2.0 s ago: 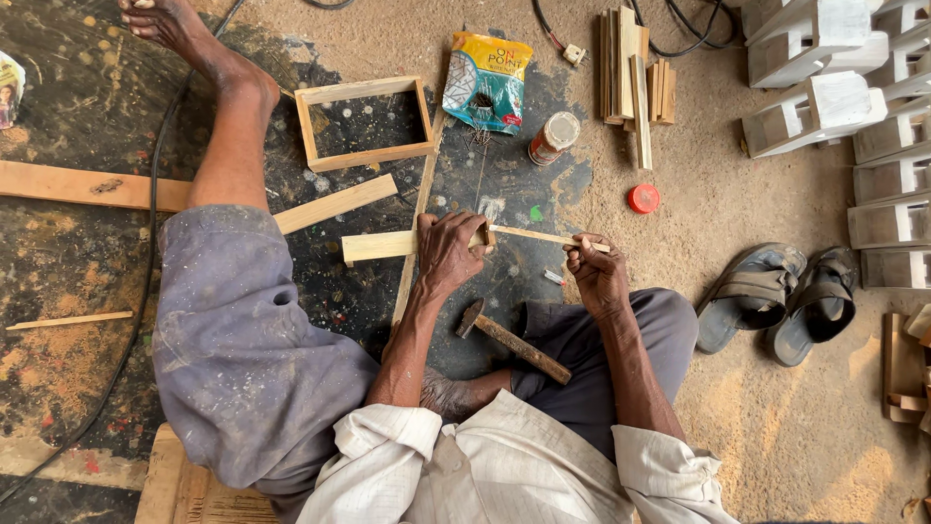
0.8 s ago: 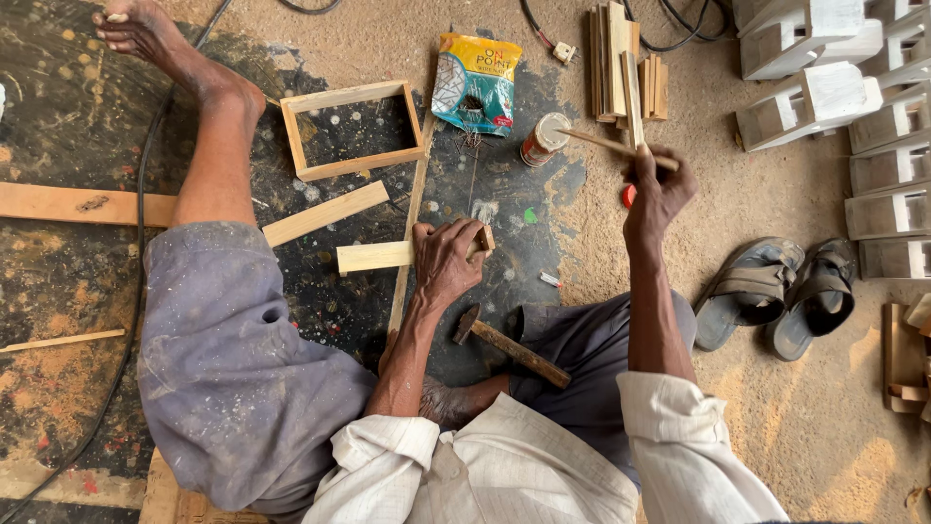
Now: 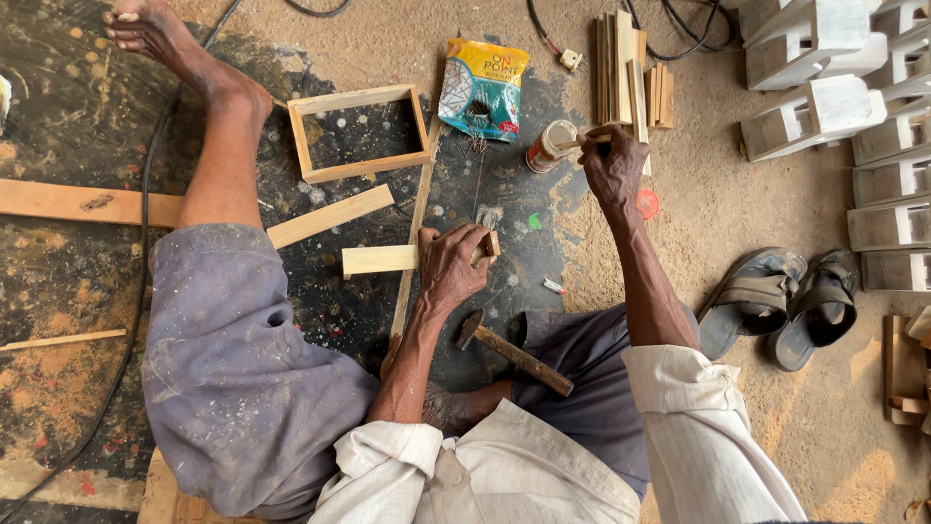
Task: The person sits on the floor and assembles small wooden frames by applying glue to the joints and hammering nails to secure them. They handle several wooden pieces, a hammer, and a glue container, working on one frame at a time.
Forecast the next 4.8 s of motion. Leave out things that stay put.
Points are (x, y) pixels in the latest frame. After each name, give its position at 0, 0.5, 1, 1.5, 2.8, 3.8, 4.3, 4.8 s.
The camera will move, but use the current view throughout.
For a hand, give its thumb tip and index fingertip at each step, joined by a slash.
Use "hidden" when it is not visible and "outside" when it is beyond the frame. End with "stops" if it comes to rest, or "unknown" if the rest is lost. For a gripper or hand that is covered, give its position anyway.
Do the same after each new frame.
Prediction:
thin wooden glue stick: (585, 141) (621, 150) (616, 176) (621, 162) (550, 244) (544, 262) (553, 251) (551, 251)
right hand: (579, 127)/(586, 128) (676, 162)/(665, 155) (658, 193)/(652, 185) (664, 180)/(656, 170) (589, 243)/(582, 240) (586, 251)/(580, 247) stops

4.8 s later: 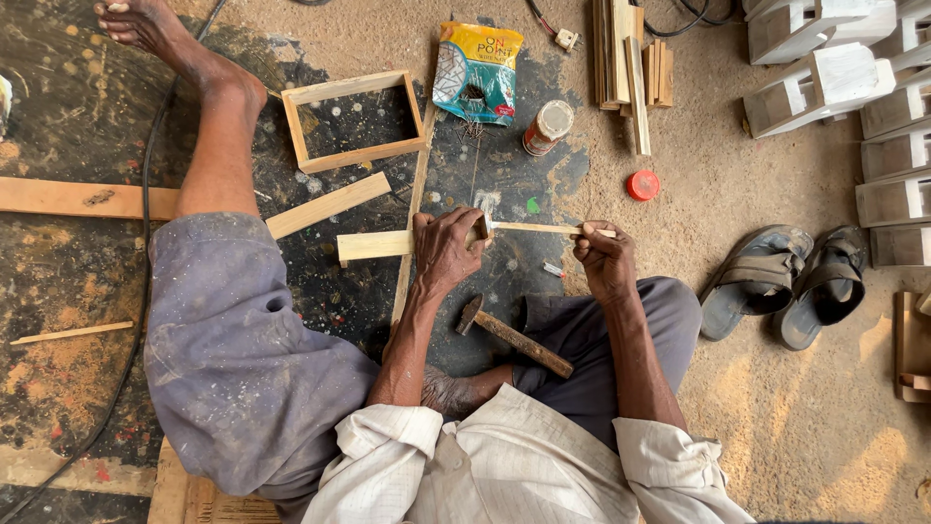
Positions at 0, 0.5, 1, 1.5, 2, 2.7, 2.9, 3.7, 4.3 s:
thin wooden glue stick: (550, 229) (549, 235) (550, 222) (547, 225) (550, 238) (557, 114) (562, 128) stops
left hand: (484, 243)/(478, 213) (482, 243)/(479, 212) (482, 243)/(478, 213) (481, 245)/(478, 214) (478, 244)/(476, 215) (480, 241)/(475, 213) (479, 243)/(475, 213) (460, 261)/(459, 224) (464, 245)/(463, 210)
right hand: (588, 224)/(584, 223) (590, 225)/(585, 223) (588, 217)/(584, 214) (585, 221)/(581, 220) (592, 233)/(587, 232) (587, 129)/(593, 133) (594, 159)/(611, 158) (468, 241)/(470, 212) (470, 237)/(462, 208)

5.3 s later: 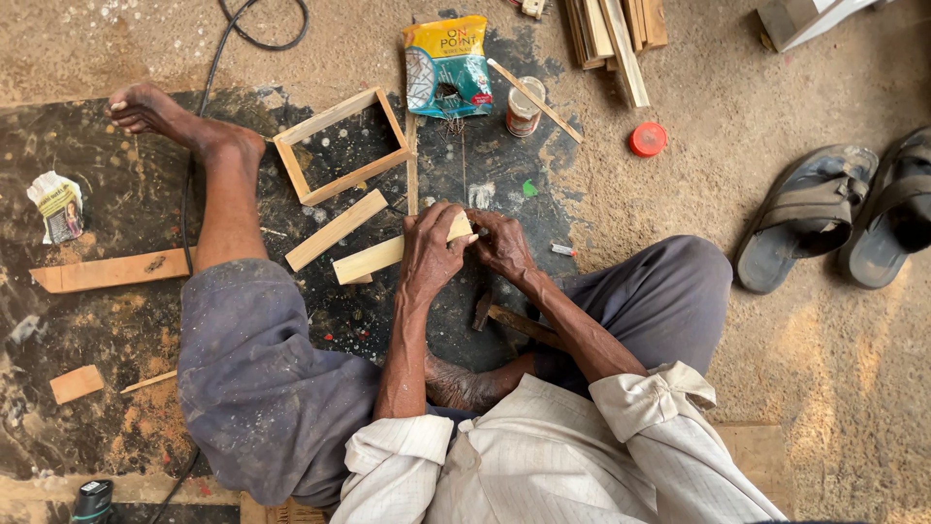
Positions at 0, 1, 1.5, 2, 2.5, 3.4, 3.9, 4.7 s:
hammer with wooden handle: (516, 322) (516, 322) (516, 322) (516, 322) (516, 322) (516, 322) (516, 322) (522, 264)
right hand: (468, 232)/(454, 203) (464, 234)/(450, 204) (470, 237)/(451, 200) (479, 252)/(463, 220) (465, 234)/(458, 205) (473, 235)/(465, 210) (477, 259)/(479, 230) (523, 288)/(529, 241)

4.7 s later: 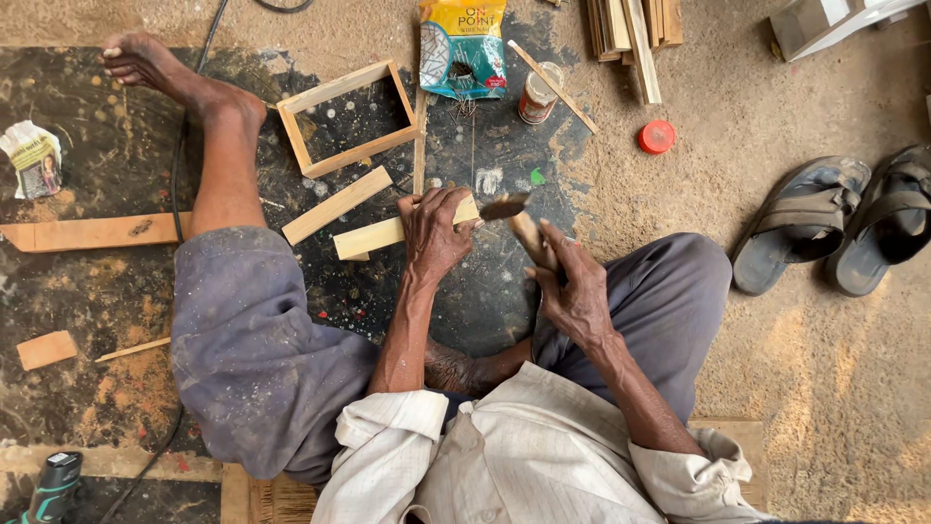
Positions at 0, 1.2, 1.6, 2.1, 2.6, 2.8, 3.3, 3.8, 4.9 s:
hammer with wooden handle: (535, 245) (513, 222) (532, 219) (520, 216) (522, 223) (524, 228) (535, 229) (536, 234) (540, 243)
partly built wooden frame: (402, 230) (407, 226) (418, 223) (416, 223) (417, 224) (421, 227) (425, 228) stops
left hand: (472, 224)/(467, 192) (474, 220)/(471, 193) (485, 220)/(481, 193) (483, 219)/(478, 191) (481, 223)/(481, 192) (489, 225)/(485, 196) (491, 228)/(488, 197) (487, 232)/(487, 198) (497, 239)/(491, 205)
right hand: (532, 270)/(543, 223) (526, 248)/(517, 217) (543, 240)/(539, 214) (539, 242)/(529, 214) (545, 249)/(533, 219) (545, 248)/(537, 221) (555, 252)/(540, 222) (554, 253)/(546, 224) (560, 265)/(550, 230)

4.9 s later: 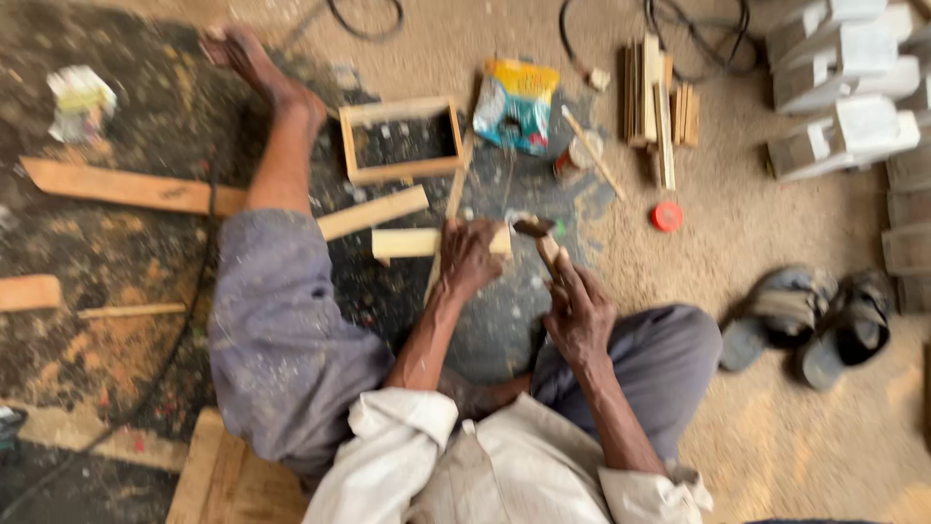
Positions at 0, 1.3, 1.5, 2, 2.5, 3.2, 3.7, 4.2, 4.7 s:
hammer with wooden handle: (551, 255) (557, 278) (553, 287) (555, 299) (574, 307) (585, 332) (614, 414) stops
partly built wooden frame: (438, 242) (438, 247) (437, 243) (440, 242) (441, 255) (439, 263) (458, 243) (539, 298) (535, 337)
short wooden piece: hidden hidden hidden hidden hidden hidden (569, 238) (664, 264) (678, 284)
left hand: (500, 259)/(502, 227) (507, 260)/(507, 233) (502, 258)/(504, 223) (510, 256)/(510, 224) (504, 277)/(506, 231) (505, 280)/(510, 245) (534, 271)/(559, 258) (508, 316)/(402, 205) (407, 245)/(426, 221)
right hand: (557, 286)/(557, 252) (565, 301)/(559, 260) (558, 287)/(550, 250) (557, 290)/(549, 258) (564, 308)/(554, 272) (566, 328)/(570, 299) (593, 265)/(562, 256) (666, 280)/(659, 233) (692, 323)/(664, 239)

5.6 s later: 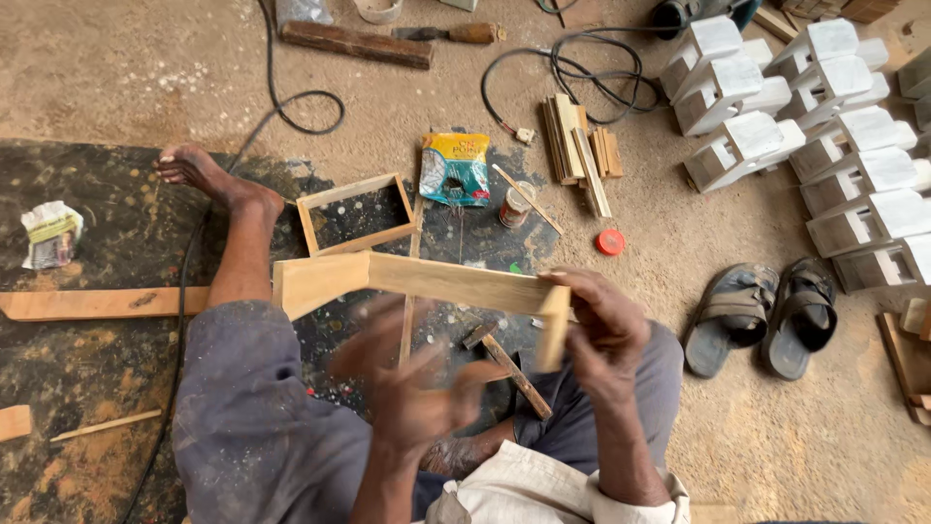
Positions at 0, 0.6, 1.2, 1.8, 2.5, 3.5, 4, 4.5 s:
partly built wooden frame: (458, 284) (414, 310) (415, 316) (414, 319) (426, 324) (413, 315) stops
short wooden piece: (553, 327) (483, 319) (509, 322) (511, 323) (514, 342) (451, 306) (453, 299) (472, 329)
left hand: (503, 329)/(469, 281) (498, 329)/(488, 286) (501, 329)/(487, 309) (491, 330)/(487, 301) (473, 334)/(479, 299) (472, 320)/(464, 312) (479, 330)/(475, 320) (483, 342)/(475, 322)
right hand: (552, 323)/(560, 284) (532, 352)/(514, 292) (519, 370)/(521, 308) (519, 362)/(532, 297) (522, 355)/(537, 307) (511, 341)/(536, 265) (522, 352)/(513, 307) (527, 326)/(508, 336)

